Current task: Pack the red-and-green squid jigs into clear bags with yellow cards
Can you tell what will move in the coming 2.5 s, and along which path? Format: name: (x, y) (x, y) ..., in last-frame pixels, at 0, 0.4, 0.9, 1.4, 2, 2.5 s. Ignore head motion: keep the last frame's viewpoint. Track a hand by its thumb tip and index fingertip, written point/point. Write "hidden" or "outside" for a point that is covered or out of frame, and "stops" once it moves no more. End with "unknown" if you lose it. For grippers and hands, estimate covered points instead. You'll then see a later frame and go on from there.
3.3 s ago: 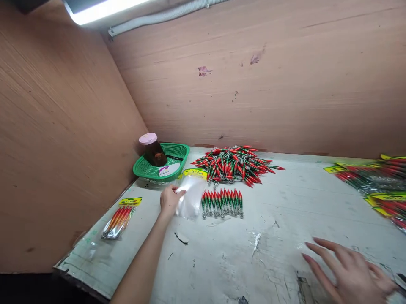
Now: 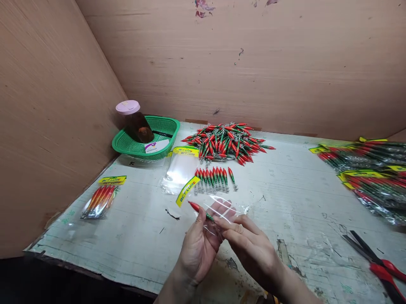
clear bag with yellow card: (211, 212) (208, 217) (198, 216) (201, 217) (207, 227) (199, 225)
red-and-green squid jig: (204, 214) (201, 215) (192, 217) (195, 212) (200, 221) (191, 219)
red-and-green squid jig: (232, 178) (232, 178) (232, 178) (245, 247) (205, 214) (193, 214)
red-and-green squid jig: (226, 179) (226, 179) (226, 179) (226, 179) (226, 179) (235, 181)
left hand: (202, 206)/(220, 201) (203, 208)/(211, 197) (193, 209)/(198, 197) (196, 203)/(204, 196) (203, 211)/(214, 205) (195, 209)/(199, 198)
right hand: (231, 239)/(218, 236) (226, 239)/(216, 232) (239, 189)/(237, 187) (291, 300)/(277, 281) (245, 214)/(238, 216) (239, 192)/(237, 192)

